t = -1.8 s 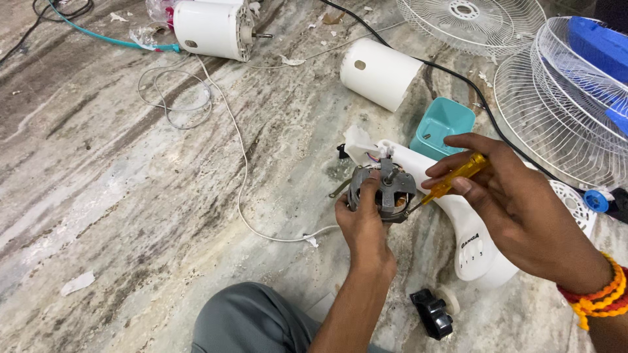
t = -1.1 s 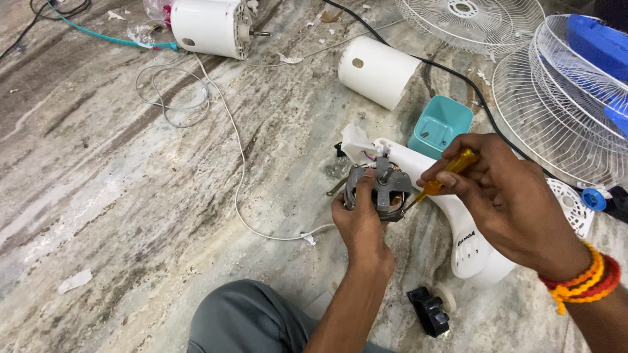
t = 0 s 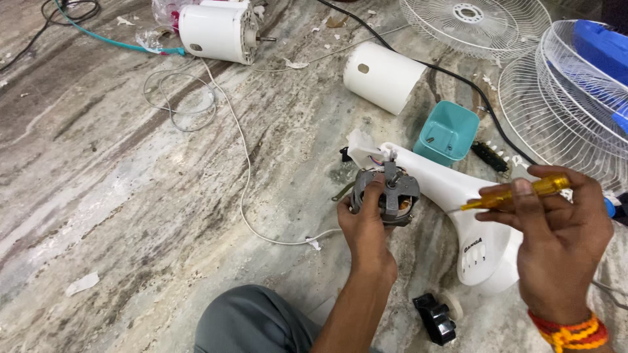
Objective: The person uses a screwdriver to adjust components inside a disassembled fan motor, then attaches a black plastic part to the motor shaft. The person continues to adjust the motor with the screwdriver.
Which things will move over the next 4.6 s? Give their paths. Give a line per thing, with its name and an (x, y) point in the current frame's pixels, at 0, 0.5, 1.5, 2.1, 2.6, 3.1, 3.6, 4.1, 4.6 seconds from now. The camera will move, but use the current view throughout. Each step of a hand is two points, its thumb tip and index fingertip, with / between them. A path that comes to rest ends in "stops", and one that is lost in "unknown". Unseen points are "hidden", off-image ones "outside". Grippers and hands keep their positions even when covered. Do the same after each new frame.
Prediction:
grey metal fan motor: (388, 196) (388, 202) (382, 203) (377, 206) (377, 204) (377, 204) (371, 200) (372, 199) (377, 199)
yellow screwdriver: (510, 196) (453, 251) (411, 242) stops
black plastic gearbox with white knob: (437, 317) (437, 317) (437, 317) (437, 317) (437, 317) (437, 317) (423, 298) (416, 313) (465, 235)
left hand: (379, 180)/(360, 188) (376, 182)/(358, 187) (407, 225)/(368, 183) (403, 225)/(357, 190) (403, 215)/(361, 195) (377, 182)/(352, 185) (354, 174)/(345, 190) (359, 178)/(347, 189) (365, 177)/(351, 188)
right hand: (517, 184)/(526, 169) (442, 236)/(448, 231) (421, 246)/(419, 232) (430, 204)/(429, 197) (433, 248)/(433, 235) (422, 326)/(427, 283) (411, 310)/(420, 268) (408, 333)/(421, 297) (492, 213)/(448, 202)

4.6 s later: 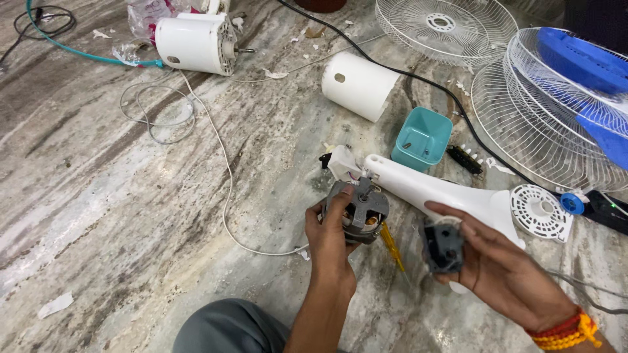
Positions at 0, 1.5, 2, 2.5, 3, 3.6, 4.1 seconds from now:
black plastic gearbox with white knob: (443, 246) (373, 185) (371, 182) (373, 186) (366, 189) (368, 186) (371, 168)
left hand: (345, 190)/(333, 200) (342, 189)/(332, 202) (341, 184)/(331, 202) (320, 187)/(333, 204) (331, 187)/(335, 204) (319, 190)/(336, 206) (316, 189)/(333, 203)
right hand: (468, 223)/(427, 212) (370, 206)/(363, 159) (369, 202)/(356, 168) (371, 203)/(362, 166) (379, 207)/(353, 165) (367, 213)/(354, 153) (367, 190)/(373, 139)

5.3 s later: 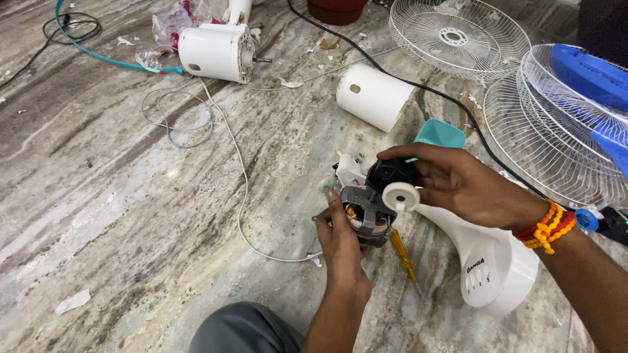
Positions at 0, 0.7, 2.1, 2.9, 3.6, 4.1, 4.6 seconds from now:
black plastic gearbox with white knob: (394, 183) (394, 184) (385, 197) (379, 183) (394, 191) (402, 212) (403, 203)
right hand: (407, 201)/(375, 155) (408, 194)/(380, 159) (409, 210)/(389, 162) (396, 207)/(378, 148) (397, 221)/(399, 171) (386, 241)/(385, 190) (408, 232)/(405, 190)

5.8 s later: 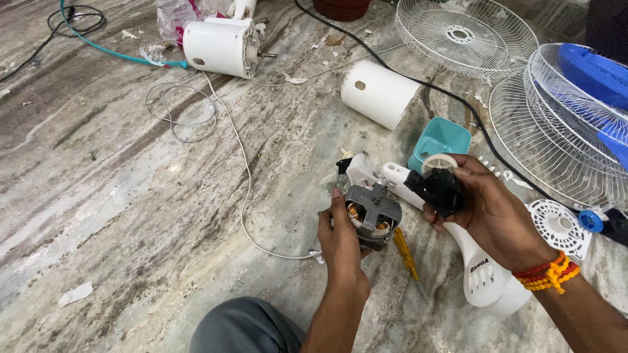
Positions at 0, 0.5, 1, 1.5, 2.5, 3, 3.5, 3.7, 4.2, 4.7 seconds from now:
grey metal fan motor: (371, 216) (374, 218) (375, 218) (375, 218) (375, 222) (376, 226) (371, 224) (367, 218) (363, 215) (355, 215)
black plastic gearbox with white knob: (437, 186) (410, 187) (406, 183) (403, 186) (393, 195) (392, 199) (381, 195) (380, 191) (372, 190) (361, 188)
left hand: (333, 193)/(350, 209) (336, 192)/(353, 211) (336, 192)/(353, 210) (337, 192)/(354, 210) (338, 191)/(355, 210) (340, 196)/(355, 208) (345, 189)/(345, 207) (352, 192)/(340, 203) (348, 184)/(351, 195) (336, 185)/(342, 199)
right hand: (462, 171)/(432, 168) (405, 186)/(402, 176) (407, 192)/(396, 153) (412, 184)/(404, 167) (401, 202)/(398, 183) (397, 219)/(397, 194) (399, 216)/(381, 182) (393, 207)/(379, 177) (384, 200)/(376, 173) (414, 202)/(412, 171)

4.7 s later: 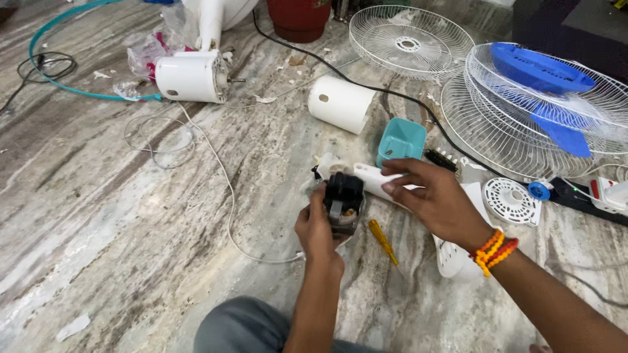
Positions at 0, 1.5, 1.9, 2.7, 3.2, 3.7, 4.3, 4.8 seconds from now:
grey metal fan motor: (341, 212) (284, 301) (312, 270) (322, 240) stops
black plastic gearbox with white knob: (343, 187) (306, 301) (339, 268) (357, 240) (354, 240) (359, 234) stops
left hand: (321, 186)/(328, 200) (273, 298)/(278, 287) (305, 261)/(297, 255) (325, 231)/(313, 222) (324, 231)/(311, 221) (324, 227)/(313, 223) (319, 224)/(312, 220) (319, 223)/(311, 221)
right hand: (388, 192)/(384, 167) (326, 178)/(335, 177) (336, 165)/(341, 164) (329, 212)/(334, 217) (324, 209)/(336, 209) (321, 207)/(323, 211) (317, 207)/(321, 208) (321, 206)/(327, 205)

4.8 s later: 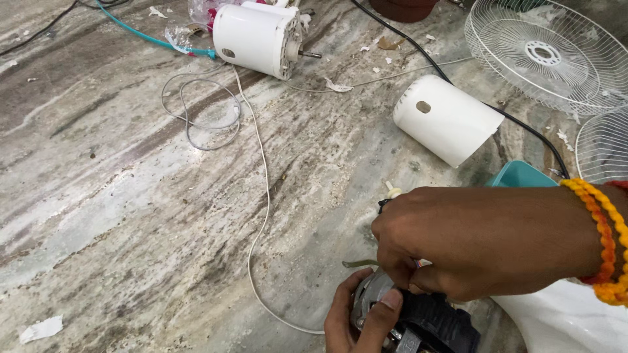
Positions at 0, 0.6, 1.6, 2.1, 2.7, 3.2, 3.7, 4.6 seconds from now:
grey metal fan motor: (379, 309) (380, 308) (380, 308) (381, 311) (384, 304) (387, 306) (395, 301) (400, 301)
yellow screwdriver: outside outside outside outside outside (482, 326) hidden hidden
black plastic gearbox with white knob: (439, 322) (439, 320) (437, 320) (436, 317) (429, 297) (433, 295) (440, 292) (445, 293)
small metal screw: hidden hidden hidden (409, 286) (400, 273) (401, 269) (405, 267) (412, 261)
left hand: (391, 291)/(370, 269) (392, 291)/(372, 270) (393, 289)/(374, 268) (391, 287)/(373, 270) (386, 275)/(372, 265) (390, 275)/(380, 262) (397, 266)/(388, 261) (402, 266)/(391, 265)
right hand: (418, 295)/(427, 292) (418, 301)/(423, 292) (408, 297)/(427, 287) (402, 280)/(413, 275) (471, 303)/(477, 309) (466, 301)/(464, 283) (627, 215)/outside (527, 254)/(551, 187)

